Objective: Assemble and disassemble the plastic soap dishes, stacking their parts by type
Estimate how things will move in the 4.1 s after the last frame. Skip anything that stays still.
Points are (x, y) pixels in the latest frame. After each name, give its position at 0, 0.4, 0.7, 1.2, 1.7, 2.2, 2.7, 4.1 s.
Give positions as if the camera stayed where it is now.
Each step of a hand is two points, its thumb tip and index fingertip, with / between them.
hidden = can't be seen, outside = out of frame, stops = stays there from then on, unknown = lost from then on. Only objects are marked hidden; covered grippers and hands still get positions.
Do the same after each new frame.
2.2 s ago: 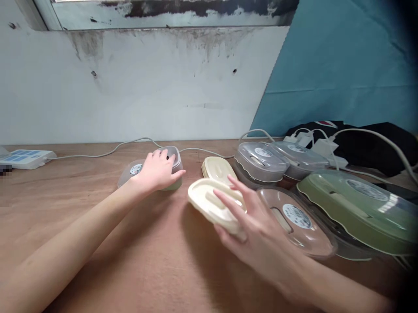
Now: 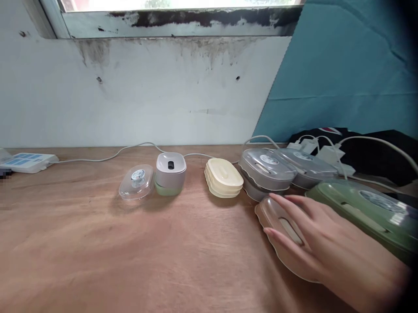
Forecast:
clear soap dish lid with sticker: (287, 233) (245, 255) (211, 239) (137, 177) (137, 187) stops
pink slotted soap tray: (287, 238) (246, 262) (210, 250) (205, 234) (207, 240) (170, 139) (177, 159) (172, 162)
cream soap dish base: (291, 231) (239, 239) (203, 245) (202, 231) (202, 235) (203, 246) stops
right hand: (267, 226)/(266, 197) (255, 285)/(234, 241) (228, 273)/(225, 205) (226, 265)/(210, 237) (228, 272)/(211, 241) (226, 277)/(212, 217) (225, 284)/(202, 232) (180, 164)/(178, 172)

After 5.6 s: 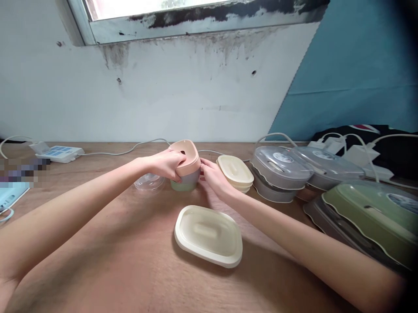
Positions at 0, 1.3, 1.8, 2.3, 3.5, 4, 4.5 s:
pink slotted soap tray: (185, 157) (182, 156) (183, 158) (182, 157) (175, 158) stops
cream soap dish base: (208, 235) (208, 235) (206, 234) (240, 169) (238, 165) stops
clear soap dish lid with sticker: (282, 162) (282, 162) (282, 162) (282, 162) (286, 161) (218, 244) hidden
gray slotted soap tray: (282, 169) (282, 169) (282, 169) (282, 169) (282, 169) (218, 252) (206, 241)
left hand: (180, 180)/(179, 170) (182, 177)/(173, 165) (180, 176)/(170, 171) (182, 173)/(177, 162) (202, 207)/(212, 193) (203, 285)/(222, 220) unknown
right hand: (198, 165)/(190, 159) (197, 170)/(190, 161) (208, 248)/(195, 200) (240, 185)/(235, 168) (281, 170)/(296, 144) (235, 277)/(228, 212) (227, 269)/(218, 207)

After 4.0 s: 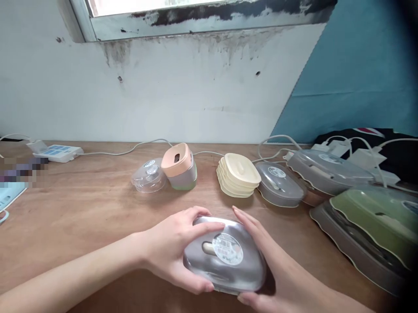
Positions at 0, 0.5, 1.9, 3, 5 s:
clear soap dish lid with sticker: (224, 252) hidden (151, 168) (138, 171) (142, 172)
gray slotted soap tray: (223, 260) (211, 247) (209, 246) (212, 158) (209, 176)
cream soap dish base: (210, 248) (209, 243) (208, 241) (218, 229) (217, 229)
right hand: (241, 287)/(234, 218) (233, 278)/(224, 212) (229, 280)/(214, 223) (199, 171)/(215, 168) (235, 221)/(222, 204)

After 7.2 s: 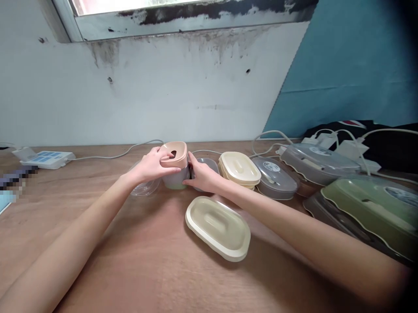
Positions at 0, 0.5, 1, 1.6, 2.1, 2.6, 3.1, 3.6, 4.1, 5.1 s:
cream soap dish base: (217, 227) (217, 227) (218, 227) (241, 163) stops
clear soap dish lid with sticker: (275, 174) (275, 174) (275, 174) (275, 174) (294, 229) (220, 238) (131, 230) stops
gray slotted soap tray: (275, 181) (275, 181) (275, 181) (275, 181) (291, 237) (220, 248) (218, 233) (218, 161) (203, 165) (206, 168)
cream soap dish base: hidden hidden hidden hidden (287, 228) (217, 242) (215, 229) (225, 231) (226, 231) (290, 205)
left hand: (181, 169)/(174, 157) (182, 172)/(175, 165) (213, 209)/(216, 176) (200, 224)/(206, 203) (210, 237)/(219, 207) (202, 261)/(211, 203) (140, 244)/(126, 218) (199, 248)/(193, 205) (216, 255)/(210, 224) (211, 262)/(227, 231)
right hand: (184, 183)/(185, 152) (184, 184)/(186, 160) (235, 257)/(223, 215) (237, 170)/(245, 155) (289, 267)/(289, 231) (245, 276)/(235, 204) (237, 269)/(219, 229) (211, 191)/(224, 178) (188, 179)/(204, 172) (276, 226)/(282, 208)

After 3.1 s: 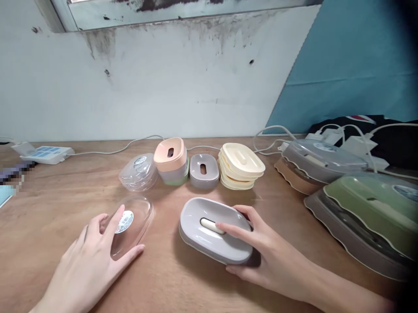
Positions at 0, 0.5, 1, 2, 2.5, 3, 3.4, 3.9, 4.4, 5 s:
gray slotted soap tray: (214, 230) (215, 157) (201, 161) (204, 164) stops
cream soap dish base: (212, 226) (221, 228) (222, 228) (292, 202) (275, 182) stops
clear soap dish lid with sticker: (378, 203) (378, 203) (378, 203) (378, 203) (378, 203) (272, 220) (216, 228) (129, 223) (124, 223) (124, 223)
green slotted soap tray: (374, 215) (374, 215) (374, 215) (374, 215) (374, 215) (273, 232) (216, 241) (221, 235) (216, 149) (201, 157)
cream soap dish base: hidden hidden hidden hidden hidden hidden (214, 235) (217, 232) (232, 253) (231, 249)
left hand: (136, 240)/(123, 214) (194, 244)/(189, 202) (212, 251)/(207, 221) (206, 259)/(224, 228) (206, 260)/(222, 232) (211, 258)/(225, 216) (205, 257)/(205, 201) (131, 238)/(121, 213) (215, 276)/(222, 228) (229, 284)/(229, 235)
right hand: (233, 266)/(215, 226) (208, 187)/(222, 174) (186, 176)/(203, 168) (275, 223)/(281, 206) (290, 193)/(301, 168) unknown

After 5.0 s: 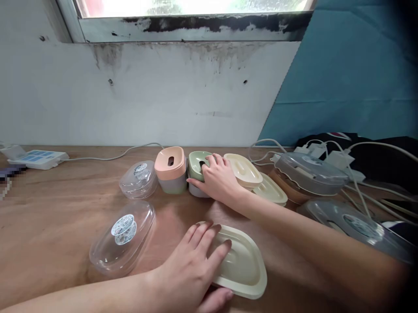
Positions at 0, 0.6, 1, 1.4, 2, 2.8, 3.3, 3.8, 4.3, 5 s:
cream soap dish base: (234, 260) (235, 261) (234, 260) (233, 260) (232, 258) (290, 174) (267, 182) (270, 183) stops
clear soap dish lid with sticker: (356, 226) (356, 226) (356, 226) (356, 226) (356, 226) (356, 226) (356, 226) (313, 241) (225, 251) (134, 230)
gray slotted soap tray: (353, 234) (353, 234) (353, 234) (353, 234) (353, 234) (353, 234) (353, 234) (309, 250) (225, 262) (225, 237)
cream soap dish base: (343, 235) (343, 235) (343, 235) (343, 235) (343, 235) hidden hidden (304, 240) (210, 253) (217, 263)
left hand: (232, 297)/(230, 246) (233, 297)/(230, 246) (233, 297)/(230, 247) (234, 298)/(230, 247) (227, 297)/(229, 245) (212, 271)/(228, 246) (217, 276)/(233, 254) (220, 278)/(235, 242) (206, 286)/(225, 220) (136, 246)/(127, 207)
right hand: (189, 178)/(205, 172) (191, 191)/(207, 179) (191, 192)/(205, 179) (194, 190)/(205, 178) (198, 194)/(207, 169) (274, 183)/(291, 167) (255, 187)/(265, 174) (315, 270)/(294, 228) (240, 288)/(233, 208) (241, 263)/(229, 244)

